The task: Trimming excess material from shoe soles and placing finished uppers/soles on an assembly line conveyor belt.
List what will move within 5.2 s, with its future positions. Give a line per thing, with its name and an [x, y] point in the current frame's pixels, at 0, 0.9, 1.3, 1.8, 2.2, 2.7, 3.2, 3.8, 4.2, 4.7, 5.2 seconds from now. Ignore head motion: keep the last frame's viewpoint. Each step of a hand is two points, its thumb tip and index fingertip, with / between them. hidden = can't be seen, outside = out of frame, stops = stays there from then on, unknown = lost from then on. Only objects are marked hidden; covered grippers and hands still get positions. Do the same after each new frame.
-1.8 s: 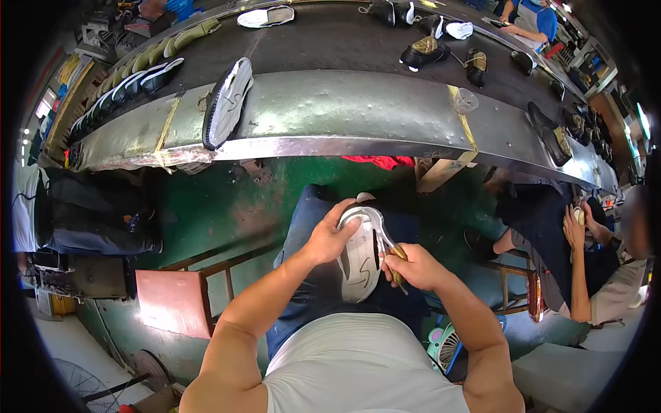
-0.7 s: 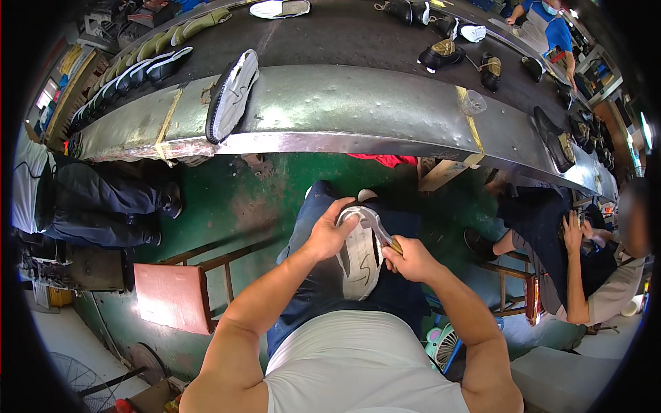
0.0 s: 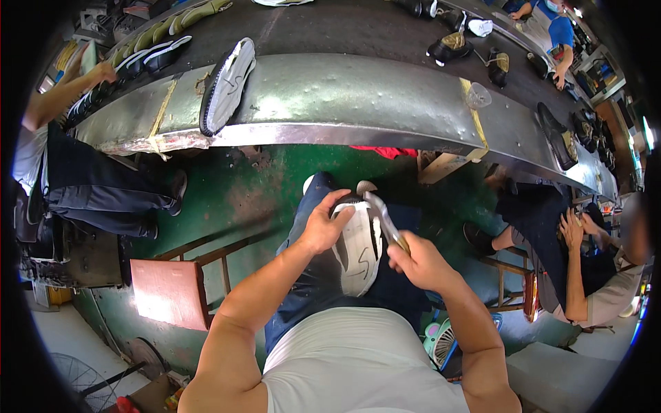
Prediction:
black shoe with white underside: [357, 248] [367, 246] [375, 244] [365, 242] [371, 236] [369, 238] [369, 241] [366, 238] [347, 231] stops
metal lasting pliers with yellowish handles: [391, 229] [404, 241] [397, 272] [372, 277] [384, 268] [401, 245] [385, 232] [394, 262] [381, 266] [370, 261] [364, 250]
left hand: [350, 210]/[348, 194] [348, 262]/[357, 230] [367, 281]/[349, 238] [332, 239]/[339, 238] [343, 239]/[340, 233] [361, 250]/[363, 225] [364, 264]/[364, 238] [351, 271]/[345, 229] [323, 251]/[326, 218] [330, 244]/[324, 217] [332, 239]/[328, 215]
right hand: [389, 253]/[390, 249] [398, 257]/[407, 249] [405, 281]/[403, 263] [374, 292]/[381, 284] [391, 285]/[395, 272] [401, 261]/[407, 262] [388, 241]/[398, 245] [391, 276]/[397, 278] [382, 284]/[388, 282] [372, 277]/[378, 277] [357, 263]/[358, 264]

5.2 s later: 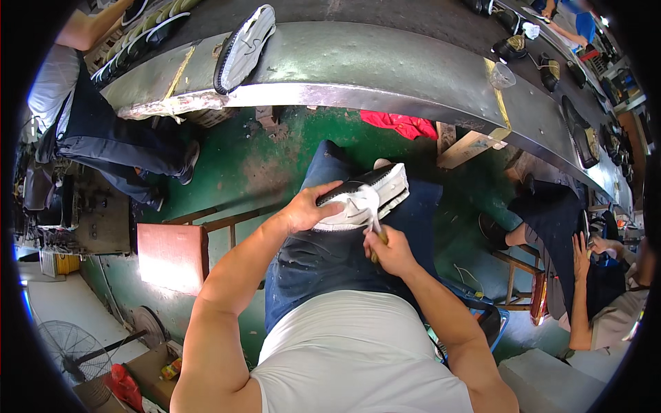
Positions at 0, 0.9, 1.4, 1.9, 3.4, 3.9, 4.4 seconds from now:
black shoe with white underside: [362, 198] [367, 195] [372, 201] [370, 203] [381, 220] stops
metal lasting pliers with yellowish handles: [376, 223] [372, 220] [376, 241] [387, 232] [411, 239] [404, 225] [405, 216]
left hand: [343, 208]/[341, 184] [349, 206]/[341, 183] [350, 220]/[346, 191] [349, 214]/[336, 205] [369, 213]/[361, 220] [369, 198]/[380, 195] [375, 204]/[369, 184]
right hand: [367, 236]/[368, 237] [375, 240]/[382, 236] [384, 260]/[388, 250] [386, 250]/[390, 246] [410, 262]/[409, 248] [403, 245]/[408, 241] [399, 237]/[396, 239]

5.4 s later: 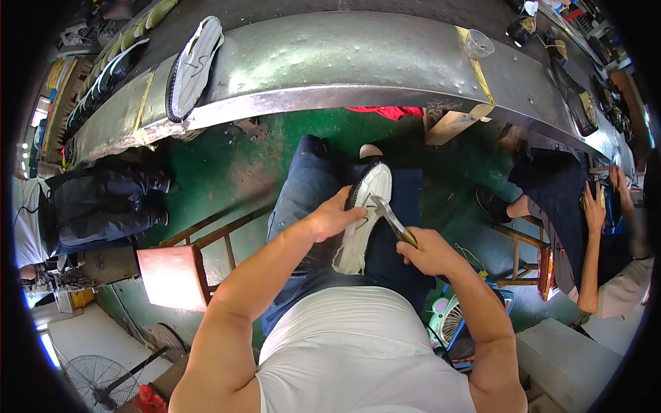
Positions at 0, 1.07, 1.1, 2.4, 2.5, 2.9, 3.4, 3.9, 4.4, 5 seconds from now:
black shoe with white underside: [362, 218] [365, 216] [365, 214] [359, 142] [356, 142] [352, 133] [382, 121] [397, 107] [381, 29] outside
metal lasting pliers with yellowish handles: [398, 225] [381, 274] [381, 275] [394, 269] stops
left hand: [366, 212]/[356, 192] [364, 236]/[353, 198] [364, 235]/[351, 198] [324, 131]/[381, 135] [324, 129]/[385, 131] [314, 118]/[381, 115] [353, 129]/[341, 40] [402, 48]/[423, 76] [209, 81]/[169, 59] [197, 93]/[174, 85]
right hand: [397, 246]/[404, 248] [398, 285]/[399, 274] [400, 286]/[399, 274] [399, 258]/[411, 225] [394, 246]/[418, 200] [364, 214]/[381, 183] [364, 190]/[427, 110] [361, 157]/[446, 92] [428, 36]/[419, 33] [409, 31]/[430, 14]

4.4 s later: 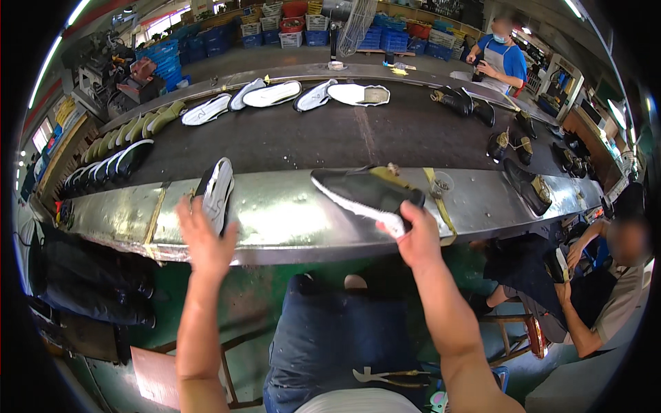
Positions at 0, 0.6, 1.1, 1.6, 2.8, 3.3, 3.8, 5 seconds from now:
black shoe with white underside: [369, 196] [405, 145] stops
black shoe with white underside: [214, 195] [211, 198] [330, 324] [350, 347] [326, 352] [329, 350] [329, 346] [355, 342]
metal lasting pliers with yellowish handles: [389, 378] [389, 378] [391, 380] [413, 366] [361, 354] [352, 335] [359, 337] [387, 330]
left hand: [229, 226]/[197, 197] [214, 229]/[192, 214] [322, 356]/[306, 316] [377, 316]/[368, 302] [312, 328]/[309, 303] [315, 322]/[316, 302] [316, 316]/[313, 299] [341, 358]/[350, 332]
right hand: [404, 202]/[397, 195] [387, 180]/[403, 160] [395, 392]/[401, 373] [417, 385]/[407, 372] [360, 370]/[355, 362] [349, 348]/[351, 341] [357, 356]/[360, 351] [375, 349]/[373, 340]

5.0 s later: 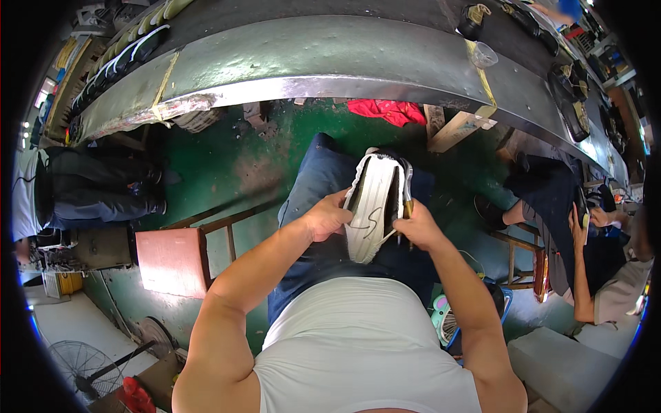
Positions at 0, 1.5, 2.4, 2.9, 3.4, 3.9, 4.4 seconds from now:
metal lasting pliers with yellowish handles: [408, 200] [389, 223] [389, 209] [400, 171] [402, 184] [386, 190] [386, 211]
left hand: [355, 223]/[368, 194] [350, 203]/[370, 200] [363, 202]/[356, 182] [371, 203]/[368, 176] [369, 206]/[373, 185] [372, 210]/[345, 175] [360, 218]/[344, 202]
right hand: [393, 220]/[392, 210] [404, 240]/[411, 237] [388, 222]/[396, 213] [398, 187]/[405, 187] [401, 194]/[412, 204] [388, 194]/[398, 208] [387, 216]/[399, 224]

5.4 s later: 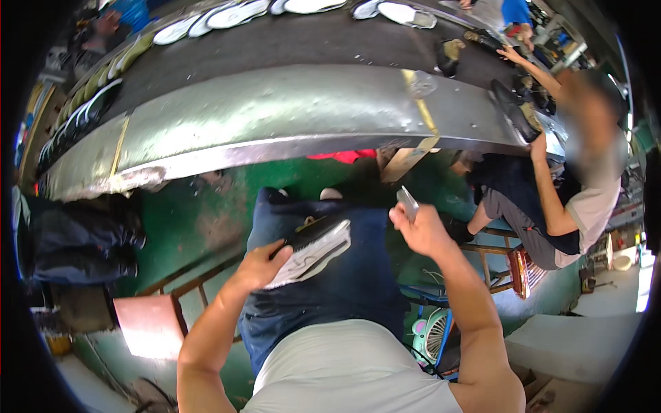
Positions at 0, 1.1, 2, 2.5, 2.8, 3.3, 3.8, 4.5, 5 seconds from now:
black shoe with white underside: [308, 251] [315, 248] [310, 252] [309, 253] [306, 253] [309, 251] [309, 251] [310, 253] [319, 240]
metal lasting pliers with yellowish handles: [410, 208] [442, 68] [338, 238] [306, 249] [326, 249] [327, 250] [325, 271] [319, 269] [396, 253]
left hand: [289, 252]/[281, 241] [301, 253]/[300, 235] [300, 255]/[298, 243] [303, 252]/[305, 244] [299, 252]/[301, 250] [292, 256]/[292, 235] [291, 266]/[291, 238] [290, 269]/[292, 239] [311, 252]/[297, 219]
right hand: [393, 212]/[397, 215] [437, 69]/[446, 68] [326, 249]/[334, 244] [306, 255]/[310, 244] [343, 273]/[339, 248] [335, 270]/[338, 247] [332, 272]/[331, 287] [328, 284]/[326, 284] [391, 274]/[385, 264]

